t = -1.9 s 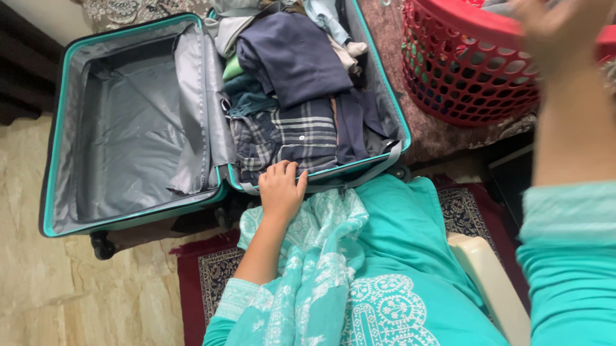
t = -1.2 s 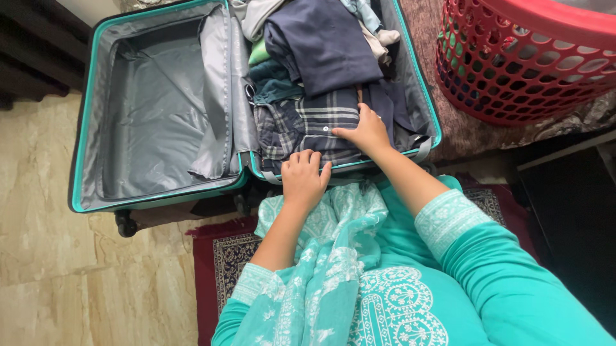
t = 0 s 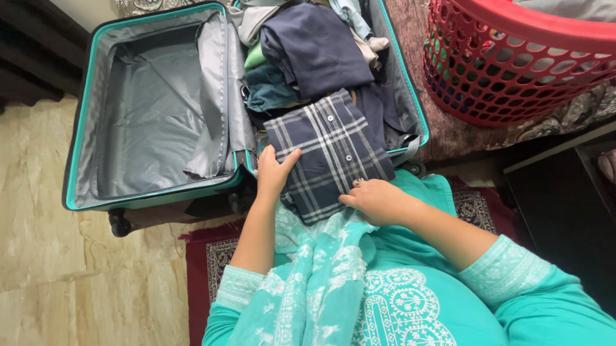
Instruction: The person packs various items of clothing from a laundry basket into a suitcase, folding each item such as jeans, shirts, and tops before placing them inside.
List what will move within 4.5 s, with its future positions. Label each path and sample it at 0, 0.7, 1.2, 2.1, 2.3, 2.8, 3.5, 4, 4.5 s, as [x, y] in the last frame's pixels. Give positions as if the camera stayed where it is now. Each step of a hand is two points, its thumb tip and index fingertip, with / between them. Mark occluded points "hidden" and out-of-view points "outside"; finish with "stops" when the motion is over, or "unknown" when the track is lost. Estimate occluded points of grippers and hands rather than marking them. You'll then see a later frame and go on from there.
navy and white plaid shirt: [327, 154] [382, 180] [426, 194] [341, 161] [338, 161] [337, 160] [401, 131] [440, 136] [436, 161]
left hand: [294, 150]/[282, 149] [390, 243]/[393, 241] [387, 276]/[367, 264] [230, 158]/[228, 146] [219, 158]/[216, 147] [324, 173]/[313, 152] [323, 170]/[309, 168] [346, 202]/[350, 165] [291, 195]/[302, 170]
right hand: [363, 213]/[342, 198] [382, 195]/[367, 186] [409, 178]/[388, 175] [455, 88]/[413, 107] [434, 99]/[425, 103] [345, 174]/[345, 144] [568, 88]/[575, 73] outside [614, 147]/outside

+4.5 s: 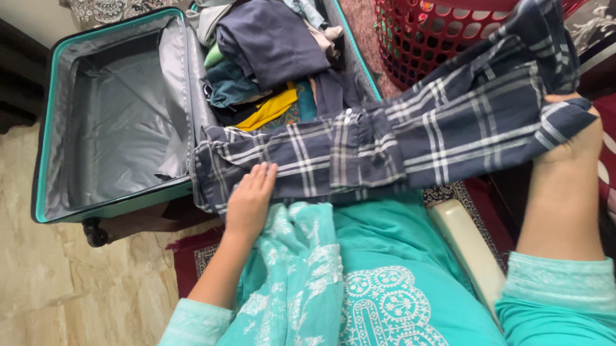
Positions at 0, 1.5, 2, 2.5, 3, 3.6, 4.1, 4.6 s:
navy and white plaid shirt: [395, 142] [307, 231] [312, 224] [324, 214] [314, 211] [313, 236] [329, 244] [334, 210]
left hand: [265, 191]/[272, 166] outside/[252, 344] [284, 253]/[284, 237] [336, 228]/[323, 198] [279, 201]/[262, 187] [300, 344]/[319, 335] [262, 321]/[270, 308] [235, 230]/[231, 222]
right hand: [551, 109]/[554, 88] [378, 216]/[374, 193] [361, 210]/[358, 193] [365, 198]/[360, 190] [354, 190]/[355, 161] [431, 202]/[417, 192] [486, 223]/[474, 203] [441, 167]/[434, 149]

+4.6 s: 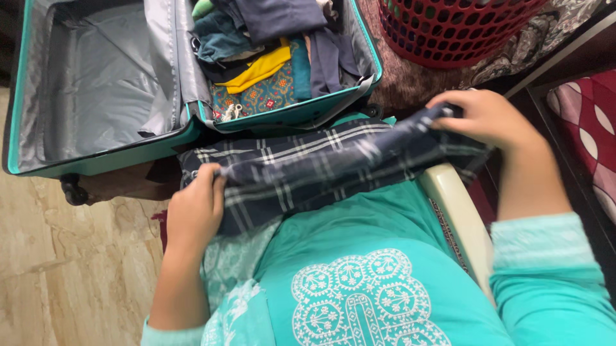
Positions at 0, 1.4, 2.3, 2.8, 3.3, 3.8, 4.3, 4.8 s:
navy and white plaid shirt: [327, 168] [313, 167] [325, 151] [327, 164] [335, 162] [286, 171] [286, 174] [342, 157]
left hand: [225, 183]/[221, 175] [307, 203]/[310, 171] [300, 196]/[310, 178] [301, 205]/[317, 189] [320, 200]/[332, 178] [267, 141]/[304, 141] [311, 159]/[319, 139] [342, 134]/[316, 123]
right hand: [438, 129]/[433, 112] [352, 210]/[344, 202] [444, 97]/[416, 78] [471, 80]/[462, 79] [449, 102]/[454, 86] [342, 172]/[334, 149] [351, 173]/[343, 132] [472, 85]/[457, 82]

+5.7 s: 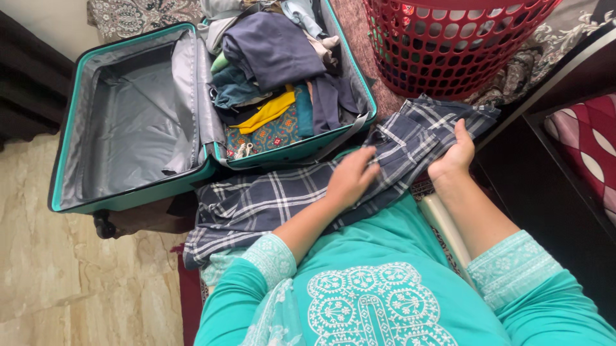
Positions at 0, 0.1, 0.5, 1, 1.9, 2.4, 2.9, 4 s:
navy and white plaid shirt: [332, 183] [329, 184] [294, 201] [289, 200] [291, 200] [232, 216] [232, 218] [249, 218]
left hand: [376, 168]/[374, 152] [379, 179]/[376, 159] [274, 163]/[304, 159] [295, 199]/[283, 180] [325, 210]/[318, 193] [266, 199]/[272, 184] [257, 195]/[265, 182] [211, 242]/[221, 233]
right hand: [463, 120]/[446, 115] [461, 119]/[444, 114] [343, 196]/[335, 163] [345, 187]/[345, 164] [352, 174]/[345, 165] [210, 198]/[199, 170] [234, 234]/[221, 222] [242, 249]/[228, 227]

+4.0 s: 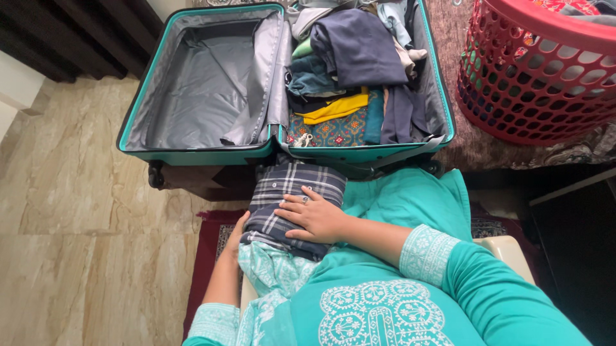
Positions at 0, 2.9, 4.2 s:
navy and white plaid shirt: [295, 207] hidden [562, 3]
left hand: [251, 219]/[261, 213] [334, 194]/[329, 166] [379, 208]/[386, 194]

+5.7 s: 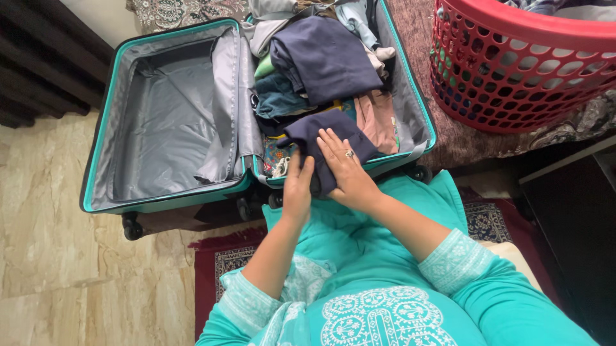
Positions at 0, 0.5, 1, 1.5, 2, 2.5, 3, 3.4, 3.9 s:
navy buttoned vest: [327, 144] [314, 148] [358, 106] [353, 124] [314, 164] [348, 124] [328, 144] [339, 146] [333, 149]
left hand: [314, 164]/[301, 142] [302, 166]/[297, 151] [252, 152]/[259, 140] [259, 155]/[263, 140] [293, 176]/[300, 153] [300, 160]/[282, 144] [298, 159]/[291, 148] [299, 162]/[293, 154] [301, 164]/[296, 155]
right hand: [319, 189]/[317, 138] [339, 166]/[314, 144] [458, 84]/[426, 64] [439, 97]/[407, 83] [314, 206]/[320, 148] [389, 119]/[361, 110] [378, 125]/[373, 116] [313, 192]/[307, 157] [316, 180]/[319, 151]

